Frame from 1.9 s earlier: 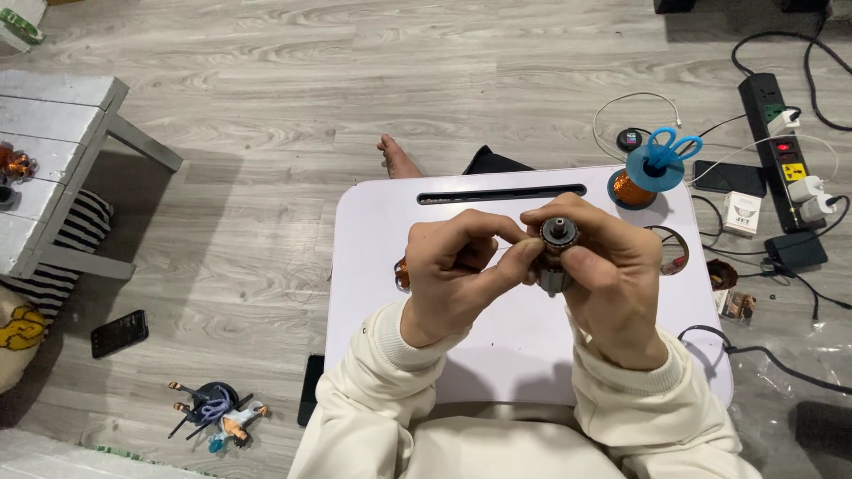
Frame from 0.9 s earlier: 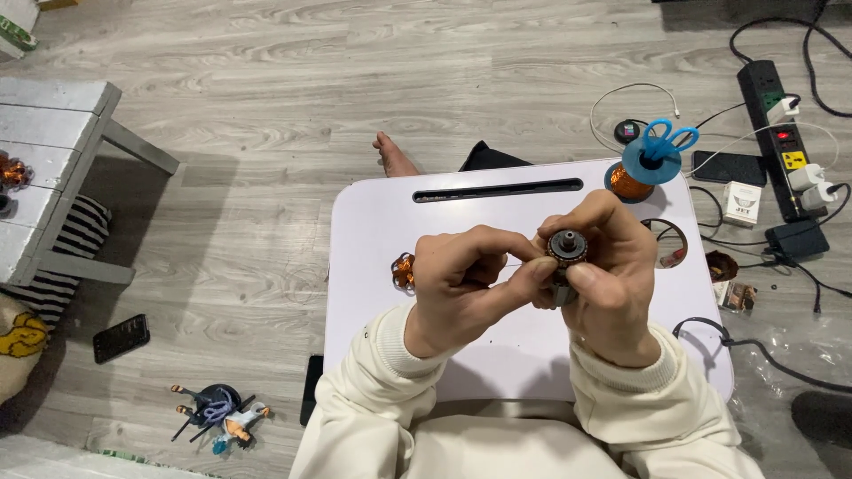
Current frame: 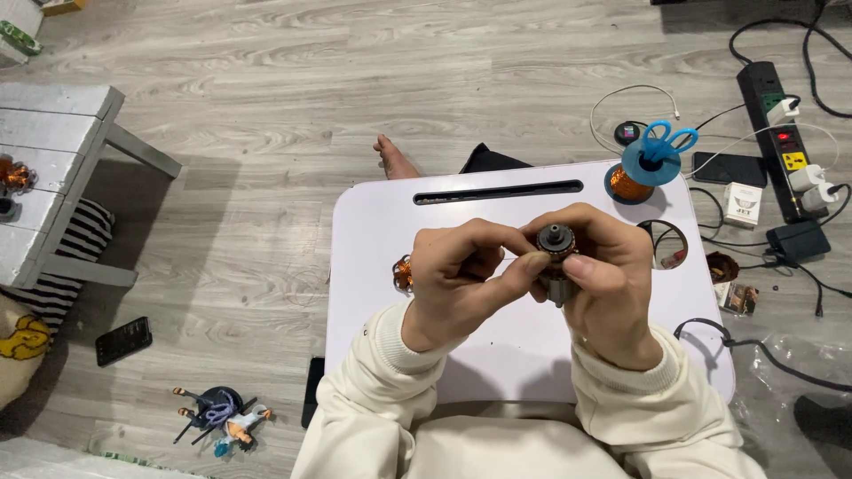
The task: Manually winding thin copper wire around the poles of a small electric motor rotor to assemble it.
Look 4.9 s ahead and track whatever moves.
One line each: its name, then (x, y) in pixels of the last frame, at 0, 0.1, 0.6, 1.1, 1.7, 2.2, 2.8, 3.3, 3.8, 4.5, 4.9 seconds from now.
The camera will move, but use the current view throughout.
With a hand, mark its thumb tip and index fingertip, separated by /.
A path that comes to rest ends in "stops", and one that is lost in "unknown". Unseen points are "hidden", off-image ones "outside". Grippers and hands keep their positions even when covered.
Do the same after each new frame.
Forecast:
small motor rotor with metal shaft: (555, 255) (560, 258) (554, 256) (537, 241) (552, 254) (543, 252) (544, 240) (538, 247) (544, 250) (556, 263) (559, 262)
left hand: (548, 260)/(538, 256) (550, 265)/(540, 258) (537, 264)/(528, 258) (529, 246)/(520, 239) (541, 256)/(532, 252) (531, 257)/(522, 250) (538, 248)/(529, 244) (529, 259)/(519, 252) (537, 258)/(528, 253) (543, 270)/(538, 262) (544, 271)/(535, 264)
right hand: (570, 264)/(530, 234) (574, 267)/(535, 239) (528, 276)/(547, 229) (541, 252)/(517, 212) (566, 261)/(551, 219) (539, 276)/(530, 219) (545, 256)/(536, 209) (535, 266)/(530, 223) (551, 261)/(520, 228) (556, 276)/(531, 248) (555, 280)/(547, 234)

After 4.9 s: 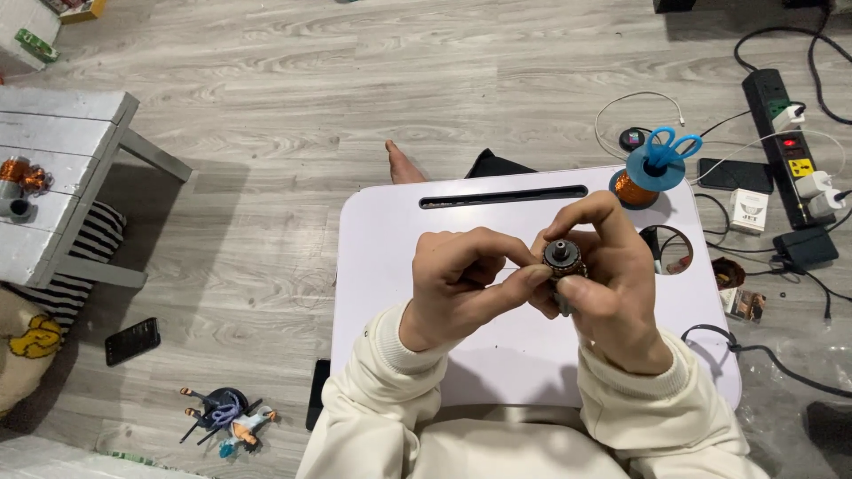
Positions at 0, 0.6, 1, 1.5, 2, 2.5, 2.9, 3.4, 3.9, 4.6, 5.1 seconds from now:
small motor rotor with metal shaft: (563, 265) (549, 247) (558, 257) (568, 263) (572, 263) (540, 235) (559, 254) (565, 262) (536, 234) (561, 259) (570, 271)
left hand: (548, 274)/(538, 266) (541, 253)/(533, 246) (546, 260)/(538, 251) (553, 265)/(544, 257) (564, 268)/(556, 260) (535, 243)/(526, 236) (553, 260)/(546, 254) (554, 270)/(546, 262) (531, 236)/(523, 231) (551, 260)/(542, 256) (553, 274)/(544, 267)
right hand: (558, 283)/(551, 238) (559, 258)/(536, 220) (572, 267)/(548, 231) (577, 273)/(549, 241) (573, 273)/(547, 243) (542, 247)/(521, 212) (572, 267)/(536, 236) (571, 274)/(552, 242) (552, 236)/(520, 203) (571, 271)/(537, 209) (567, 282)/(572, 235)

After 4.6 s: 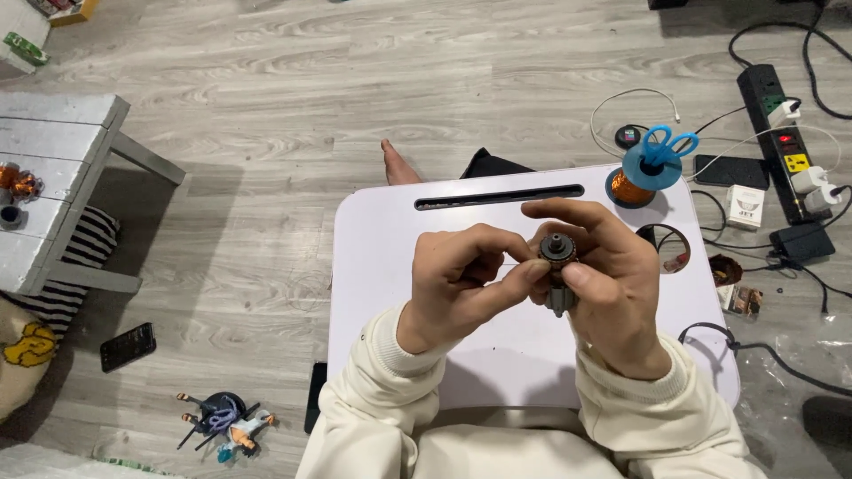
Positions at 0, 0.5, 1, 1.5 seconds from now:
left hand: (546, 266)/(537, 262) (548, 279)/(539, 272) (530, 256)/(524, 248) (537, 247)/(530, 240)
right hand: (567, 275)/(532, 212) (562, 287)/(567, 239) (523, 285)/(561, 227) (538, 255)/(553, 214)

